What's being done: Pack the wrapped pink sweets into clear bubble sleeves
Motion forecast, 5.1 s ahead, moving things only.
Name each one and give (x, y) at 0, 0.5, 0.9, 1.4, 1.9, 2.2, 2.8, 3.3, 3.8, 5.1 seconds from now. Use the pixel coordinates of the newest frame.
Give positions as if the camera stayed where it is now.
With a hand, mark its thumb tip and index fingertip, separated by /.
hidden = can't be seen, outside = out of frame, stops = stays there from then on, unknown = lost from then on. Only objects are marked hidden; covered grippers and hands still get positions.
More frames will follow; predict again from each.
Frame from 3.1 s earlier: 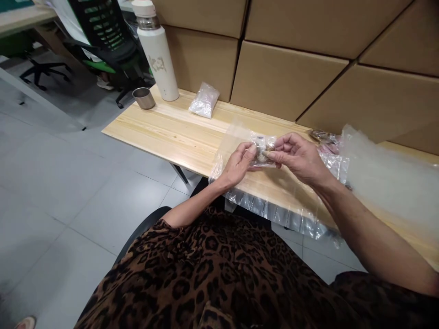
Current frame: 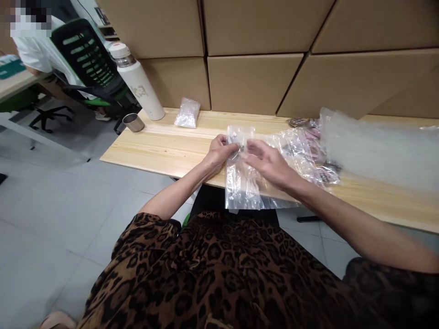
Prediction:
clear bubble sleeve: (257, 174) (263, 165) (273, 171) (270, 169) (256, 150) (248, 152) (233, 145) (257, 143) (231, 124) (209, 117)
packet of wrapped sweets: (241, 150) (254, 146) (262, 145) (261, 146) (242, 134) (244, 137) (229, 133) (258, 150) hidden hidden
left hand: (241, 145)/(230, 142) (244, 144)/(238, 143) (262, 143)/(257, 143) (267, 145)/(265, 143) (251, 132)/(245, 128) (252, 132)/(247, 132) (242, 130)/(237, 129) (256, 146)/(261, 143) (232, 118)/(217, 116) (216, 113)/(215, 112)
right hand: (241, 156)/(244, 143) (245, 156)/(250, 141) (266, 158)/(263, 146) (262, 158)/(261, 150) (284, 153)/(286, 148) (254, 171)/(243, 164) (250, 181)/(242, 178) (257, 143)/(256, 139) (232, 124)/(236, 123) (274, 119)/(276, 108)

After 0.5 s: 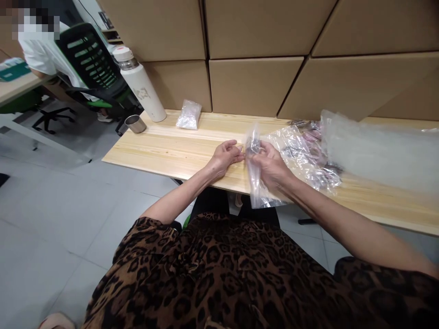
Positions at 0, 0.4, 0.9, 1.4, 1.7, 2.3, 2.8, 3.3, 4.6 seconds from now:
clear bubble sleeve: (264, 166) (274, 172) (271, 170) (257, 151) (248, 153) (234, 146) (258, 144) (232, 125) (210, 118)
packet of wrapped sweets: (254, 147) (263, 146) (261, 147) (243, 135) (245, 138) (230, 134) (259, 151) hidden hidden
left hand: (245, 145)/(239, 144) (263, 144)/(258, 144) (268, 146)/(266, 144) (252, 133)/(246, 129) (253, 133)/(248, 133) (243, 131)/(238, 130) (257, 147)/(262, 144) (232, 119)/(218, 117) (217, 115)/(216, 113)
right hand: (246, 157)/(250, 142) (266, 159)/(263, 147) (262, 159)/(262, 151) (285, 155)/(286, 149) (255, 172)/(244, 165) (251, 182)/(243, 179) (258, 144)/(257, 140) (233, 125)/(236, 124) (275, 120)/(276, 109)

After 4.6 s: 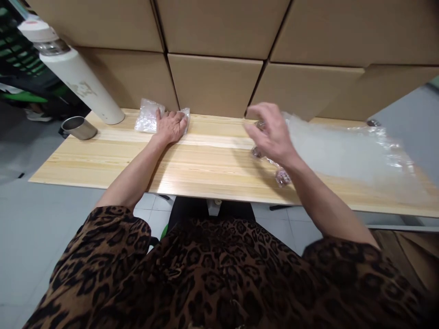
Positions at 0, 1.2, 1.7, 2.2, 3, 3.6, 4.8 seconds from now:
clear bubble sleeve: (343, 151) (352, 161) (347, 156) (342, 160) (262, 146) (203, 163) (198, 170)
packet of pink and brown sweets: hidden hidden hidden hidden hidden (267, 148) (265, 177)
left hand: (186, 117)/(185, 115) (279, 153)/(278, 138) (284, 161)/(279, 157) (280, 166)/(278, 159) (220, 147)/(223, 140) (158, 149)/(140, 128) (247, 178)/(247, 172)
right hand: (242, 125)/(243, 114) (310, 157)/(308, 166) (319, 152)/(315, 159) (288, 148)/(289, 150) (266, 166)/(260, 154) (278, 156)/(275, 150) (271, 182)/(271, 169)

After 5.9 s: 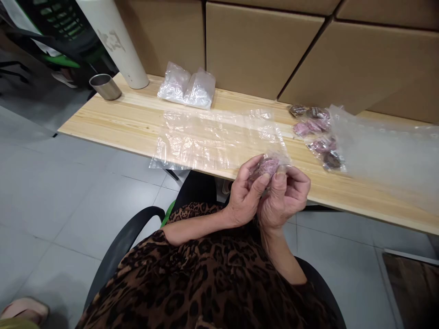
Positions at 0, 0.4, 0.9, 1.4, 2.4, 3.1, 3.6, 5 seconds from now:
clear bubble sleeve: (219, 142) (219, 142) (219, 142) (219, 142) (237, 154) (243, 149) (243, 147) (254, 135)
packet of pink and brown sweets: (268, 170) (260, 165) (261, 168) (278, 158) (226, 131) (231, 133) (232, 130) (240, 120)
left hand: (267, 176)/(263, 155) (255, 172)/(251, 156) (252, 174)/(249, 155) (255, 180)/(252, 156) (194, 145)/(187, 147) (221, 128)/(216, 128) (235, 126)/(231, 127) (250, 117)/(247, 113)
right hand: (280, 173)/(284, 170) (262, 176)/(267, 175) (261, 174)/(267, 162) (273, 157)/(276, 150) (213, 126)/(217, 126) (217, 125)/(226, 125) (234, 121)/(238, 118) (274, 113)/(291, 98)

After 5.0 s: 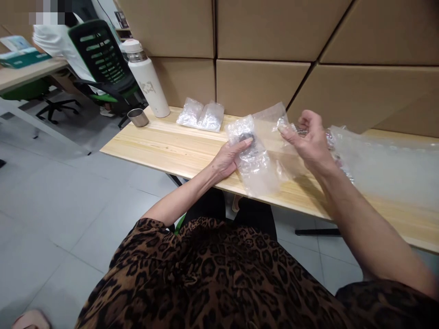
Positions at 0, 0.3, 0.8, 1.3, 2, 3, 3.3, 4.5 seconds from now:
clear bubble sleeve: (259, 154) (257, 150) (243, 145) (259, 136) (239, 127) (233, 120) (233, 122) (234, 118)
packet of pink and brown sweets: (246, 141) (241, 139) (238, 136) (257, 143) hidden hidden hidden hidden
left hand: (254, 139)/(251, 136) (253, 137)/(248, 135) (244, 133)/(244, 129) (254, 134)/(259, 141) (232, 122)/(225, 130) (225, 121)/(228, 112) (232, 133)/(232, 122) (242, 123)/(240, 109)
right hand: (276, 135)/(291, 122) (268, 148)/(273, 141) (246, 161)/(247, 163) (271, 134)/(253, 140) (247, 121)/(249, 117) (234, 115)/(245, 113) (237, 120)/(238, 113) (322, 148)/(339, 142)

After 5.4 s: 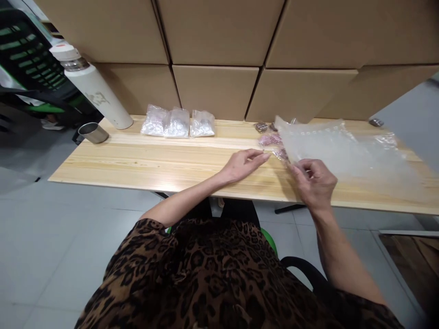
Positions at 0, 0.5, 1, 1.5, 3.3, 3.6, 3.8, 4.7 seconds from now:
clear bubble sleeve with printed marks: (326, 151) (308, 156) (302, 153) (280, 175) (187, 163) (195, 163) (203, 165) (213, 171)
left hand: (270, 153)/(266, 157) (267, 154)/(259, 162) (272, 158)/(260, 150) (222, 167)/(219, 153) (153, 169)/(147, 166) (158, 168)/(151, 164) (165, 168)/(159, 161) (211, 193)/(210, 184)
right hand: (290, 165)/(294, 171) (272, 175)/(268, 177) (308, 166)/(297, 174) (237, 189)/(230, 186) unknown

